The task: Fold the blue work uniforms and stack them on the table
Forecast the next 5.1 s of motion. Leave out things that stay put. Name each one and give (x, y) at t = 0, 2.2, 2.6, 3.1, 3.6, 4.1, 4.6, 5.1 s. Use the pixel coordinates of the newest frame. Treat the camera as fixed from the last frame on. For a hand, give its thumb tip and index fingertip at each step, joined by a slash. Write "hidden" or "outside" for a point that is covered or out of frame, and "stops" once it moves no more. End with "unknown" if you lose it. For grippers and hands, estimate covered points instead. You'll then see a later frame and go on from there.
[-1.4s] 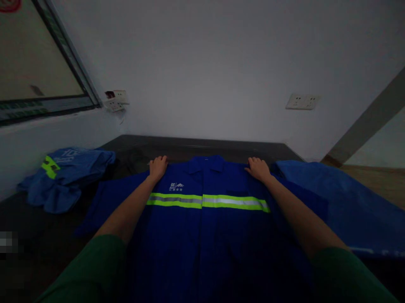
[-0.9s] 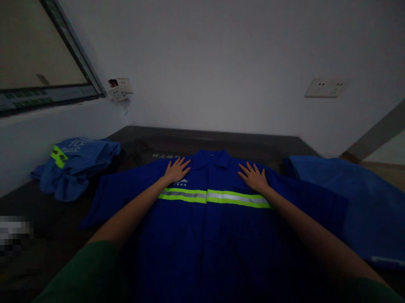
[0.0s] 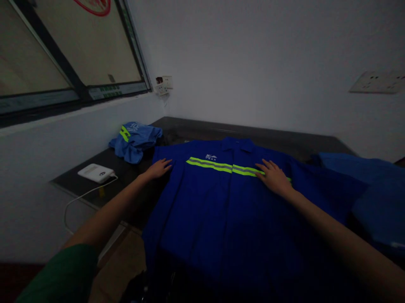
dark blue work shirt with reflective stripe: (228, 198) (226, 211) (226, 211) (224, 203) (229, 197) (227, 194) (227, 195) (232, 194)
left hand: (170, 166)/(171, 160) (135, 240)/(134, 225) (180, 181)/(178, 171) (177, 182)/(176, 172) (174, 180)/(176, 173) (176, 183)/(178, 173) (177, 182)/(179, 172) (183, 173)/(186, 166)
right hand: (257, 173)/(257, 165) outside (332, 210)/(342, 205) (327, 202)/(327, 195) (360, 176)/(336, 166) (385, 184)/(374, 177) (368, 170)/(360, 163) (349, 159)/(349, 155)

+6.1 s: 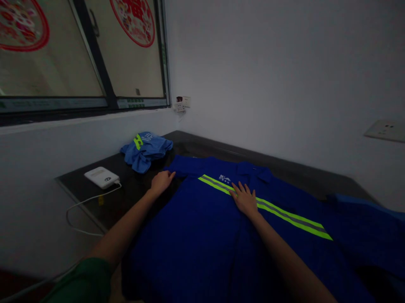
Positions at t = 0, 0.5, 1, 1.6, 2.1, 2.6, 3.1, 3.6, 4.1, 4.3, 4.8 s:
dark blue work shirt with reflective stripe: (240, 224) (239, 219) (249, 225) (239, 229) (234, 230) (261, 252) (264, 258) (266, 235) (252, 225) (252, 224) (248, 220)
left hand: (175, 173)/(172, 176) (186, 160)/(180, 159) (235, 200)/(243, 193) (130, 262)/(126, 257) unknown
right hand: (230, 191)/(233, 183) (231, 191)/(234, 185) (235, 169)/(232, 173) (222, 189)/(226, 179) (236, 166)/(237, 158) (288, 185)/(286, 184) (284, 192)/(291, 187) (252, 169)/(253, 163) (233, 161)/(236, 161) (232, 163)/(234, 162) (229, 162)/(231, 160)

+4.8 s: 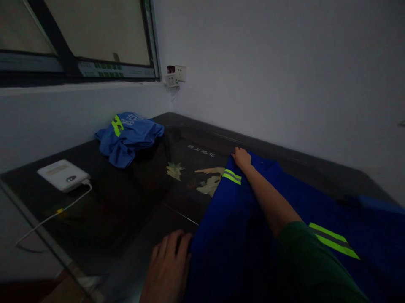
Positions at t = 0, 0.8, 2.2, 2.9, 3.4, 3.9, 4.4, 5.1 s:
dark blue work shirt with reflective stripe: (253, 224) (278, 271) (279, 300) outside (284, 299) (279, 292) outside outside
left hand: (186, 252)/(193, 241) outside outside outside outside outside unknown
right hand: (232, 154)/(234, 152) (230, 179)/(227, 176) (251, 216)/(242, 202) (255, 228)/(239, 208) (254, 230)/(240, 216) (254, 229)/(240, 217) (257, 218)/(244, 206) (250, 237)/(250, 219)

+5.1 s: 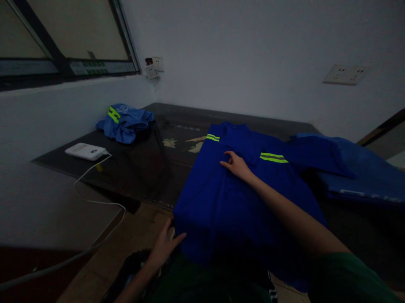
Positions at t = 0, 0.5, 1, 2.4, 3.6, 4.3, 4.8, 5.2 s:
dark blue work shirt with reflective stripe: (240, 187) (238, 183) (242, 173) (238, 170) stops
left hand: (184, 230)/(178, 217) (178, 232)/(171, 227) (208, 201)/(219, 205) (224, 129)/(226, 127) (228, 149)/(228, 150) (231, 152)/(229, 153) (218, 127)/(222, 126) (216, 125)/(215, 126)
right hand: (224, 162)/(224, 154) (226, 166)/(222, 163) (237, 161)/(230, 154) (234, 150)/(229, 151) (236, 158)/(232, 156) (255, 139)/(254, 138) (255, 141)/(260, 131) (252, 152)/(250, 146)

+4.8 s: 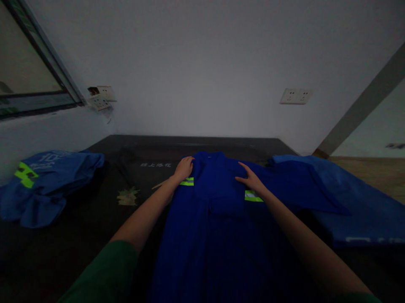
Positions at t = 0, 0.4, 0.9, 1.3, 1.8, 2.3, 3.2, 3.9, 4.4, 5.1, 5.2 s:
dark blue work shirt with reflective stripe: (225, 221) (224, 218) (220, 223) (223, 227) (224, 232) (225, 233) (222, 228) (225, 227) (224, 228) (224, 233) (225, 234)
left hand: (192, 164)/(195, 161) (189, 159)/(188, 160) (194, 164)/(194, 159) (197, 164)/(199, 158) (204, 206)/(205, 202) (208, 205)/(209, 189) (198, 184)/(198, 175) (201, 191)/(199, 195) (201, 190)/(201, 191) (208, 204)/(213, 191) (208, 204)/(213, 192)
right hand: (236, 177)/(238, 163) (236, 194)/(232, 184) (236, 204)/(231, 192) (241, 203)/(234, 193) (217, 212)/(216, 212) (217, 217)/(211, 214) (205, 202)/(208, 203) (206, 198)/(207, 200) (208, 202)/(212, 201) (204, 229)/(203, 212) (211, 227)/(208, 213)

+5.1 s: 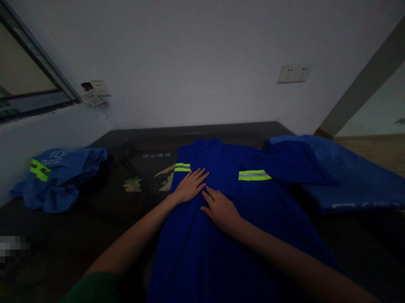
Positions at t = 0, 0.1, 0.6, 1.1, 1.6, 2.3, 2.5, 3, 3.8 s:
left hand: (205, 185)/(210, 174) (206, 185)/(210, 175) (205, 184)/(205, 184) (205, 184)/(206, 183) (207, 182)/(210, 172) (202, 159)/(200, 151) (202, 160)/(200, 152) (195, 154)/(187, 149) (209, 167)/(209, 162)
right hand: (202, 205)/(200, 192) (208, 204)/(205, 192) (214, 196)/(211, 196) (214, 201)/(208, 195) (217, 203)/(203, 199) (212, 202)/(202, 195) (195, 208)/(195, 186) (198, 204)/(197, 186) (197, 199)/(196, 184)

